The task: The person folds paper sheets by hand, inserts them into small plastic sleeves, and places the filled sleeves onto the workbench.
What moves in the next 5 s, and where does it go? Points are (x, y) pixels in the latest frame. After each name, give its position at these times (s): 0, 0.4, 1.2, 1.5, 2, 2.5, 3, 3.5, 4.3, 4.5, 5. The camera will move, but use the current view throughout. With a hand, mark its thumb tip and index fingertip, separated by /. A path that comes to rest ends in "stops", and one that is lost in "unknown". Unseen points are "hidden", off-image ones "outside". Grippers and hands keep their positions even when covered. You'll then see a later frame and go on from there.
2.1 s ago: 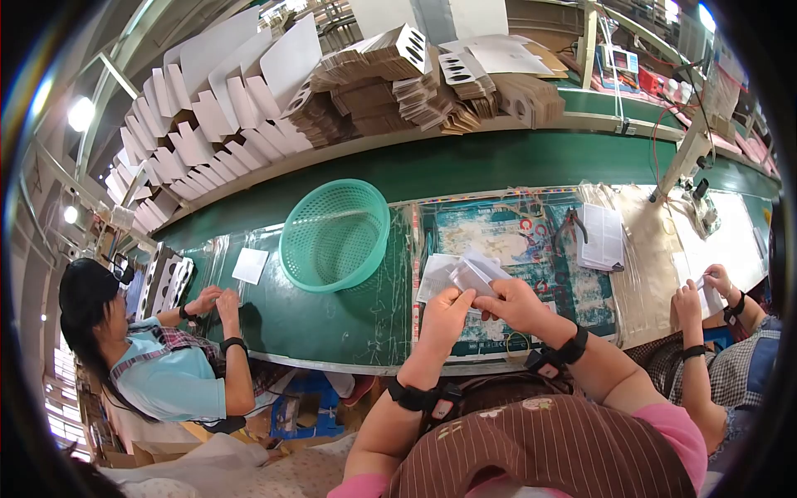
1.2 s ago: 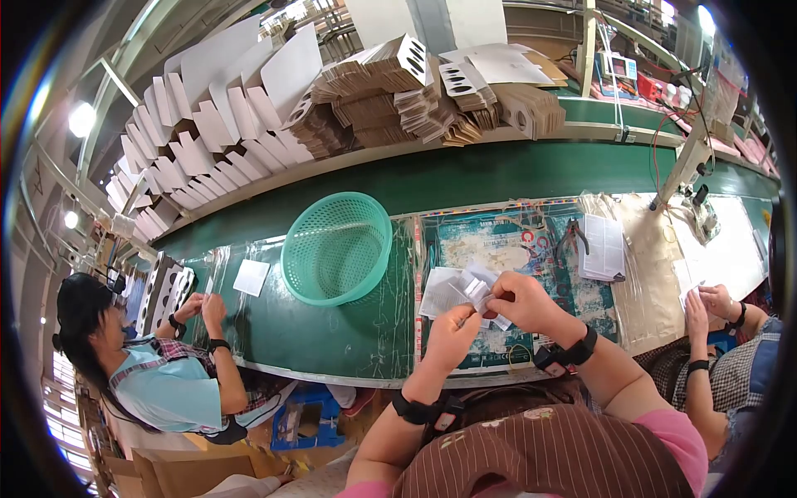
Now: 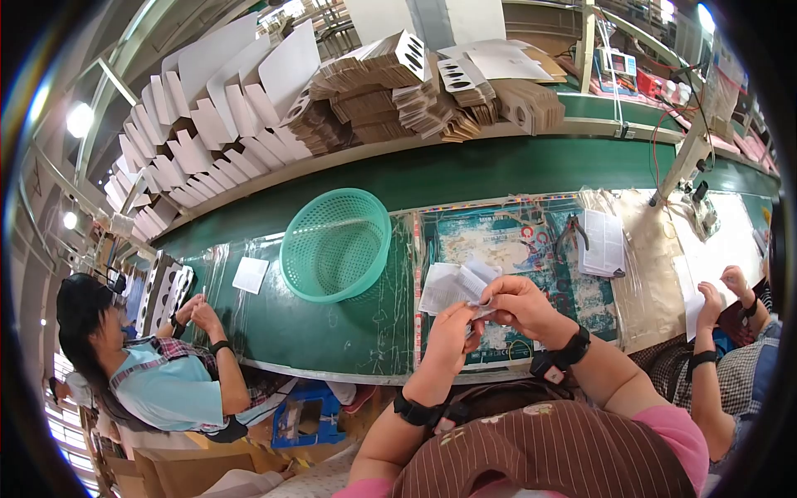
folded white printed paper sheet: (481, 310) (478, 311) (471, 343) hidden hidden hidden hidden hidden hidden (454, 316) (464, 323)
folded white printed paper sheet: (483, 271) (483, 271) (483, 271) (483, 271) (474, 291) (482, 273) (485, 267) (466, 277) (460, 298) (457, 294) (448, 297)
left hand: (471, 305)/(480, 311) (477, 307)/(486, 316) (462, 300)/(487, 312) (462, 307)/(489, 325) (465, 310)/(475, 314) (461, 308)/(470, 311) (475, 295)/(479, 309) (474, 296)/(477, 310) (444, 288)/(463, 286) (449, 292)/(468, 285) (462, 301)/(477, 288)
right hand: (491, 301)/(485, 301) (500, 301)/(487, 305) (481, 337)/(479, 329) (476, 344)/(480, 333) (501, 307)/(503, 294) (503, 294)/(509, 293) (505, 295)/(508, 293) (496, 299)/(498, 297) (491, 303)/(481, 296) (498, 296)/(489, 295) (498, 313)/(485, 309)

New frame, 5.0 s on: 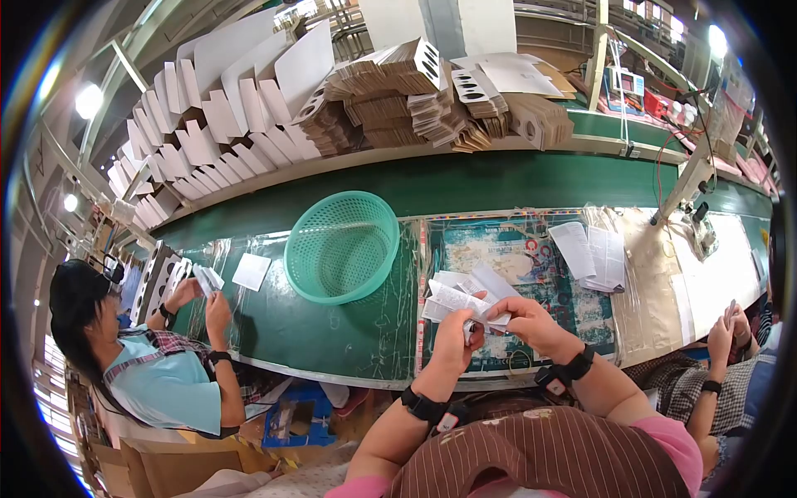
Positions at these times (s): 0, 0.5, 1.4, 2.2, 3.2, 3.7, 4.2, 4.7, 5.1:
folded white printed paper sheet: (466, 304) (467, 297) (464, 311) (480, 305) (474, 310) (476, 305) (479, 301) stops
left hand: (468, 309)/(483, 297) (478, 304)/(489, 302) (473, 306)/(481, 312) (475, 310)/(480, 314) (465, 303)/(469, 317) (465, 299)/(474, 303) (479, 310)/(478, 321) (477, 311)/(476, 323) (483, 315)/(488, 322)
right hand: (503, 322)/(490, 318) (500, 316)/(500, 319) (501, 333)/(487, 325) (492, 319)/(493, 314) (489, 335)/(491, 327) (488, 319)/(490, 331) (487, 325)/(485, 333) (504, 323)/(496, 312) (498, 312)/(502, 310)

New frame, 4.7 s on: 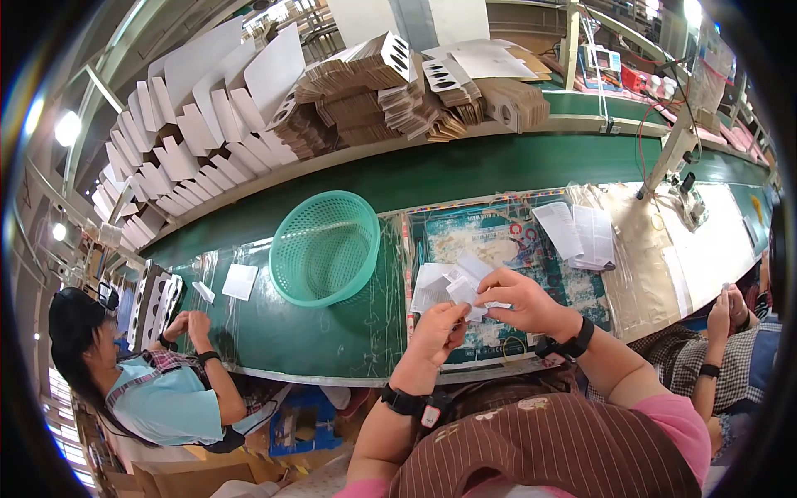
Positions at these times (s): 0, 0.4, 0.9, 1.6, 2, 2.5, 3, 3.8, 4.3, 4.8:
folded white printed paper sheet: (467, 294) (468, 289) (466, 296) (476, 311) (475, 301) (461, 326) hidden hidden hidden hidden
left hand: (464, 301)/(463, 313) (470, 305)/(476, 311) (472, 312)/(475, 314) (468, 308)/(473, 312) (470, 306)/(472, 312) (446, 292)/(473, 303) (478, 318)/(483, 318) (438, 308)/(444, 307) (442, 306)/(452, 307) (446, 300)/(453, 302)
right hand: (491, 311)/(482, 301) (485, 300)/(489, 298) (482, 303)/(485, 298) (492, 305)/(482, 307) (484, 301)/(481, 303) (479, 329)/(481, 326) (473, 331)/(475, 321) (493, 298)/(497, 298) (489, 308)/(491, 299) (492, 297)/(493, 294)

